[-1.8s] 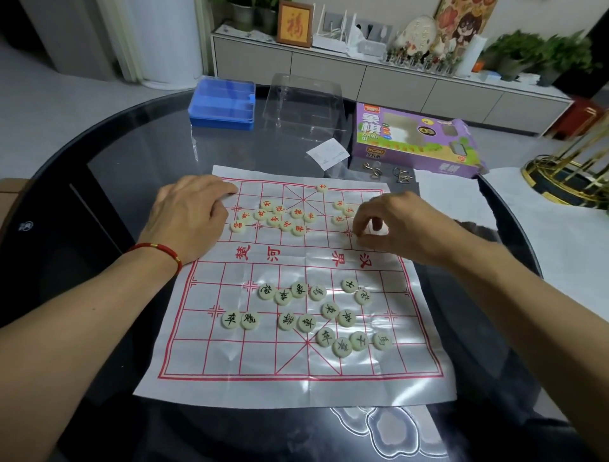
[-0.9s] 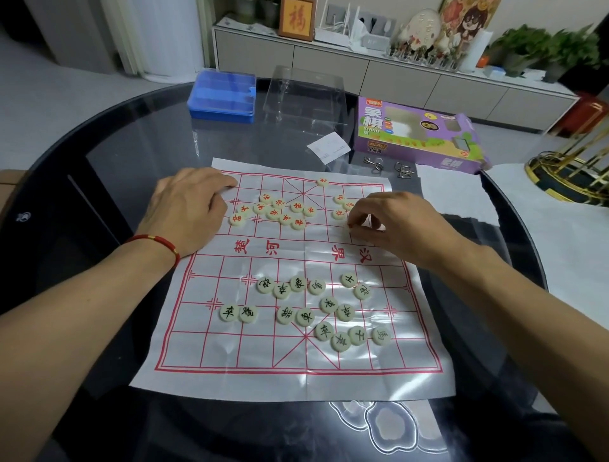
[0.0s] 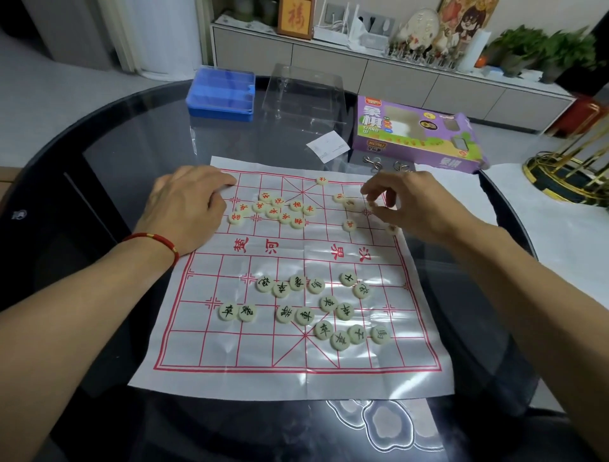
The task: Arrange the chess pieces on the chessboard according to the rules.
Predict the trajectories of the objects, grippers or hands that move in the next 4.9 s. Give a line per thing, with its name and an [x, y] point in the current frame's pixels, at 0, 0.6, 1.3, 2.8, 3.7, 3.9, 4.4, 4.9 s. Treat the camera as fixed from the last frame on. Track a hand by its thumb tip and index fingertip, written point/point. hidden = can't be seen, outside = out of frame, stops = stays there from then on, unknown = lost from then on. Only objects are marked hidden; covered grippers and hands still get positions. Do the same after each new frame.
red horse chess piece: [349, 204] [349, 204] [350, 202] [361, 185] hidden hidden hidden hidden
red horse chess piece: [339, 197] [339, 197] [339, 197] [339, 197] [241, 165] [241, 167] stops
left hand: [221, 191]/[231, 179] [221, 190]/[231, 178] [222, 191]/[231, 178] [221, 191]/[232, 177] [206, 185]/[224, 176] [207, 186]/[223, 175] [212, 192]/[223, 174] [213, 192]/[223, 174]
right hand: [373, 208]/[363, 189] [370, 212]/[360, 198] [348, 200]/[352, 189] [366, 177]/[364, 174] [243, 167]/[237, 160] [247, 166]/[240, 163] [256, 171]/[254, 165] [266, 183]/[269, 175]

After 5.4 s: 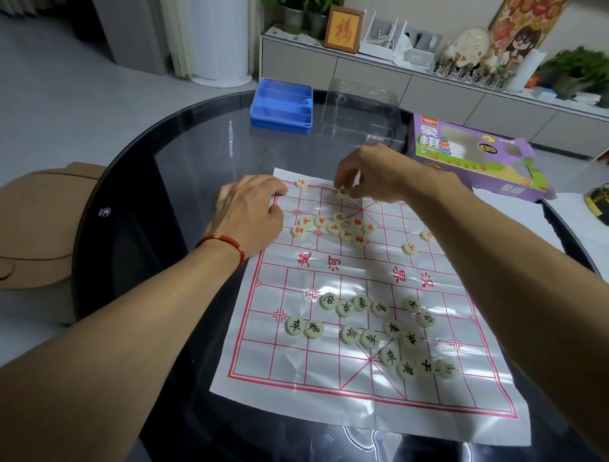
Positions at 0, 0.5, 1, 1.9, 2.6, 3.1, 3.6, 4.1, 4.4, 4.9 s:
red elephant chess piece: [357, 223] [357, 223] [356, 220] [404, 199] stops
red chariot chess piece: [369, 228] [369, 228] [369, 228] [369, 228] [369, 228] [369, 228] [369, 228] [368, 227] [445, 196] [443, 211]
right hand: [349, 192]/[336, 185] [344, 191]/[342, 182] [354, 212]/[346, 202] [405, 205]/[394, 180] [407, 206]/[396, 188] [406, 206]/[392, 187] [404, 205]/[393, 184] [368, 227]/[361, 216] [446, 194]/[446, 189] [462, 196]/[451, 200]

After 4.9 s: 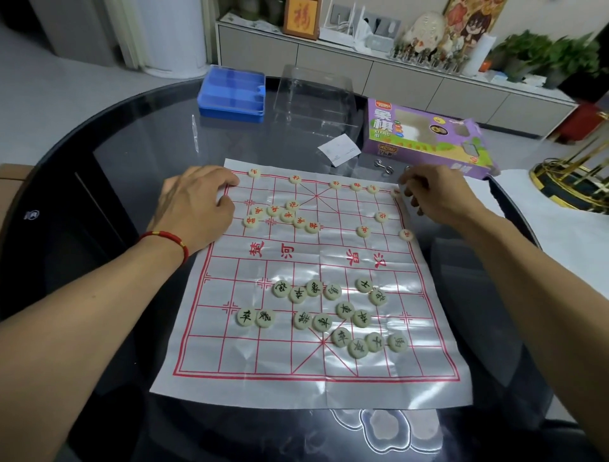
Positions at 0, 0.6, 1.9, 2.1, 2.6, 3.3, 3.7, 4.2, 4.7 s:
red cannon chess piece: [291, 204] [291, 204] [293, 203] [298, 187] [319, 193] [246, 198] stops
left hand: [229, 194]/[236, 179] [229, 195]/[236, 179] [227, 193]/[235, 178] [228, 193]/[235, 177] [228, 194]/[235, 178] [226, 191]/[235, 183] [228, 193]/[236, 177] [227, 194]/[236, 176] [207, 189]/[234, 174]
right hand: [413, 177]/[404, 182] [397, 193]/[399, 187] [300, 205]/[288, 192] [303, 188]/[290, 179] [328, 201]/[315, 190] [253, 188]/[238, 180] [249, 193]/[243, 191] [262, 213]/[255, 199] [253, 214]/[249, 199]

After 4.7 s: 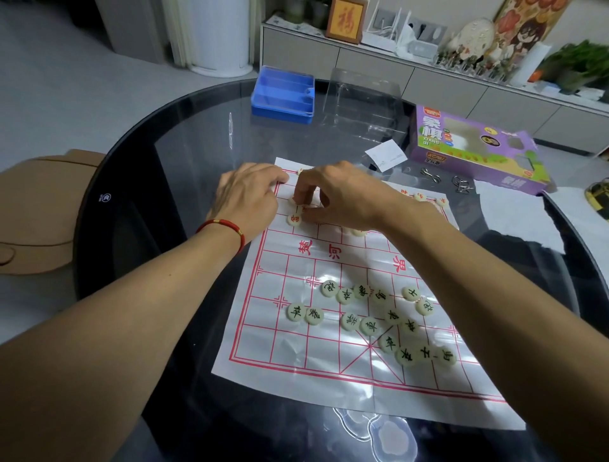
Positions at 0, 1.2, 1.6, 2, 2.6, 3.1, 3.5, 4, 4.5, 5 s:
red soldier chess piece: [300, 207] [274, 211] stops
red general chess piece: [295, 219] [293, 218] [343, 169] [374, 178] [361, 186] stops
red elephant chess piece: [358, 231] [358, 231] [358, 231] [358, 231] [358, 231] [363, 231] [339, 177] [325, 175] stops
red chariot chess piece: [335, 218] [335, 218] [335, 218] [335, 218] [335, 218] [335, 218] [335, 218] [335, 218] [337, 216] [324, 183]
left hand: [260, 186]/[285, 173] [254, 179]/[269, 161] [264, 174]/[271, 169] [268, 176]/[273, 176] [271, 178]/[273, 176] [270, 178]/[273, 176] [271, 180]/[273, 175] [269, 182]/[274, 179] stops
right hand: [302, 213]/[299, 198] [294, 219]/[289, 205] [343, 172]/[339, 158] [376, 182]/[372, 171] [367, 187]/[364, 176] [363, 232]/[365, 218] [337, 175]/[341, 168] [321, 178]/[324, 170] [337, 210]/[337, 198] [324, 183]/[322, 174]

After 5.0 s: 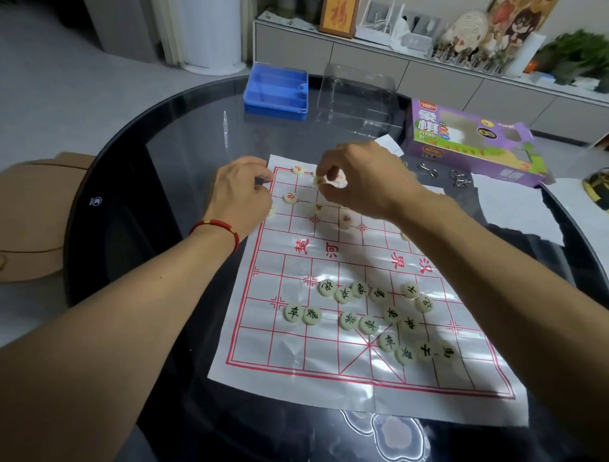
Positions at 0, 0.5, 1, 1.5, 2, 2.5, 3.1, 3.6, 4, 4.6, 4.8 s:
red chariot chess piece: [320, 181] [274, 167] stops
red soldier chess piece: [345, 221] [345, 221] [345, 221] [349, 222] [362, 225] stops
red soldier chess piece: [320, 209] [320, 209] [320, 209] [320, 209] [320, 209] [320, 209] [313, 215] [316, 221] stops
left hand: [261, 183]/[269, 174] [258, 187]/[271, 175] [260, 184]/[269, 170] [267, 181]/[269, 174] [267, 183]/[268, 174] [267, 184]/[268, 174] [265, 183]/[268, 171] [268, 181]/[270, 171] [245, 185]/[272, 185] [219, 254]/[254, 251] [232, 263]/[253, 253]
right hand: [319, 181]/[318, 172] [280, 167]/[274, 157] [313, 170]/[307, 168] [351, 222]/[347, 210] [364, 226]/[357, 212] [348, 208]/[345, 194] [312, 218]/[312, 208] [412, 213]/[404, 207] [473, 262]/[463, 255] [455, 307]/[438, 283] [446, 303]/[434, 274]

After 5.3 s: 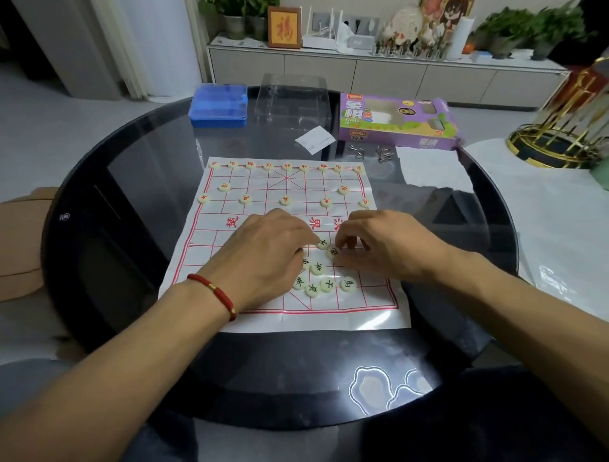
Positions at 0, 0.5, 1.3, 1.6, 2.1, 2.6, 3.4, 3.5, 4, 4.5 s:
black cannon chess piece: [334, 251] [336, 250] [359, 264] [358, 264] [359, 265] hidden hidden hidden hidden hidden
black advisor chess piece: [323, 244] [323, 244] [323, 244] [323, 244] [322, 241] [311, 308] stops
black advisor chess piece: [326, 285] [326, 285] [326, 285] [326, 285] [326, 285] [327, 285] [328, 285] [327, 282] [291, 294] [254, 307]
left hand: [306, 243]/[321, 230] [310, 234]/[323, 225] [306, 235]/[322, 228] [302, 231]/[318, 225] [292, 222]/[309, 216] [278, 244]/[297, 239] [299, 308]/[308, 307] [298, 300]/[305, 296] [261, 281]/[263, 274] [257, 295]/[260, 292]
right hand: [336, 253]/[337, 242] [333, 253]/[333, 240] [360, 269]/[351, 255] [356, 272]/[350, 254] [322, 244]/[315, 231] [316, 311]/[307, 299] [331, 289]/[320, 276] [328, 286]/[321, 272] [295, 297]/[296, 290] [320, 285]/[315, 283]

